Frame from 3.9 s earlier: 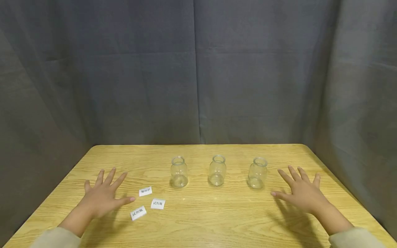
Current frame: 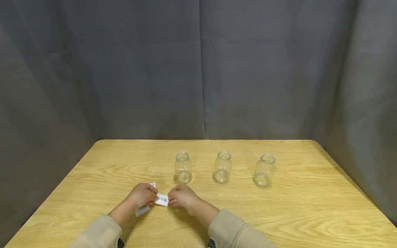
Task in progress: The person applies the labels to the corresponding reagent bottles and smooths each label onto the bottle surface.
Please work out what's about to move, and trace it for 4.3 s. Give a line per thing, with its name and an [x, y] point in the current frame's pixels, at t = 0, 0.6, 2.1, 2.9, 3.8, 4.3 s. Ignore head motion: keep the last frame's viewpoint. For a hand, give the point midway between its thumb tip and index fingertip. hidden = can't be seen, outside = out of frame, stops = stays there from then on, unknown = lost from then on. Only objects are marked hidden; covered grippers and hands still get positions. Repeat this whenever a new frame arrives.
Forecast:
white printed label: [162, 200] [167, 195] [187, 196] [190, 200] [192, 200] [193, 198]
left hand: [161, 192] [166, 186] [181, 192] [184, 196] [186, 197] [188, 195]
right hand: [171, 192] [173, 189] [189, 189] [191, 191] [193, 190] [197, 188]

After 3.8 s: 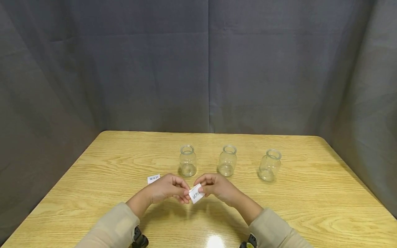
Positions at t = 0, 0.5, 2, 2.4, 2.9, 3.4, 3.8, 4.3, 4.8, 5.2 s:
blank label backing paper: hidden hidden hidden [194, 192] [193, 192] [192, 195] [192, 197] [192, 199] [191, 209] [190, 211]
left hand: [191, 190] [192, 188] [194, 185] [195, 186] [193, 185] [191, 187] [190, 188] [189, 191] [187, 200] [188, 196]
right hand: [198, 184] [202, 182] [195, 186] [198, 187] [200, 185] [201, 191] [203, 191] [206, 188] [205, 186] [201, 188]

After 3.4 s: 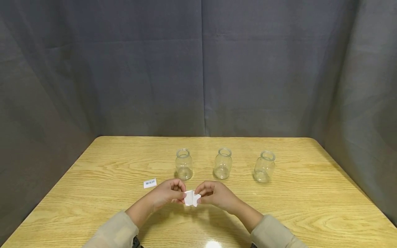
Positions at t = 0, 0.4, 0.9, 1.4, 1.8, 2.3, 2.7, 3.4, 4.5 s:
white printed label: [197, 199] [197, 201] [199, 196] [197, 195] [194, 198] [193, 198] [191, 196] [189, 184] [186, 176]
blank label backing paper: [189, 198] [188, 199] [189, 202] [188, 212] [187, 214] stops
left hand: [188, 190] [186, 191] [185, 194] [184, 203] [185, 199] [186, 193] [188, 190] [187, 181] [183, 172]
right hand: [197, 194] [199, 194] [202, 191] [201, 189] [197, 190] [195, 190] [194, 187] [195, 179] [193, 171]

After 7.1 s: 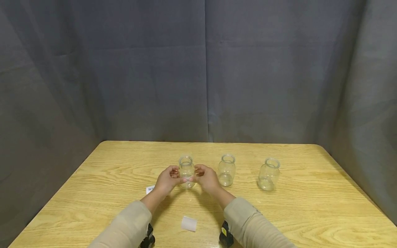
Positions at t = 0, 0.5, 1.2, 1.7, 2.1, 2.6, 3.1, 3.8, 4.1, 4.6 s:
left hand: [185, 170] [185, 172] [185, 173] [183, 172] [176, 172] [163, 176] [149, 190] [139, 203] [141, 203] [144, 202]
right hand: [193, 169] [194, 170] [193, 171] [195, 171] [196, 175] [183, 181] [171, 189] [159, 198] stops

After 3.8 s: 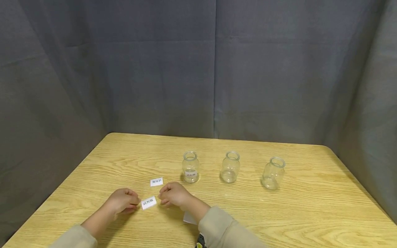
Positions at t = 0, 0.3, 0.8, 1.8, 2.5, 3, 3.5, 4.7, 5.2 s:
white printed label: [149, 203] [149, 202] [150, 201] [163, 189] [177, 186] [182, 189] [188, 191] [191, 191] [188, 189]
left hand: [143, 196] [145, 196] [148, 195] [163, 181] [174, 178] [179, 182] [184, 184] stops
right hand: [162, 191] [159, 193] [160, 193] [171, 185] [181, 181] [187, 184] [191, 186] [196, 184] [195, 185]

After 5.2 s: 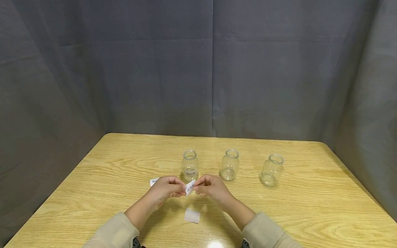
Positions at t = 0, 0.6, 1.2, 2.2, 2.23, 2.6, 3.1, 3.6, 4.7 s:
white printed label: [190, 187] [191, 189] [195, 192] [208, 195] [208, 194] [218, 188] [224, 189] [227, 194] [232, 179]
blank label backing paper: hidden hidden [191, 193] [198, 198] [198, 198] [209, 204] [220, 225] stops
left hand: [187, 185] [192, 185] [191, 186] [195, 190] [196, 190] [205, 197] [217, 203] [222, 188] [226, 175]
right hand: [196, 183] [192, 187] [196, 186] [208, 188] [209, 187] [220, 184] [225, 184] [227, 186] [236, 174]

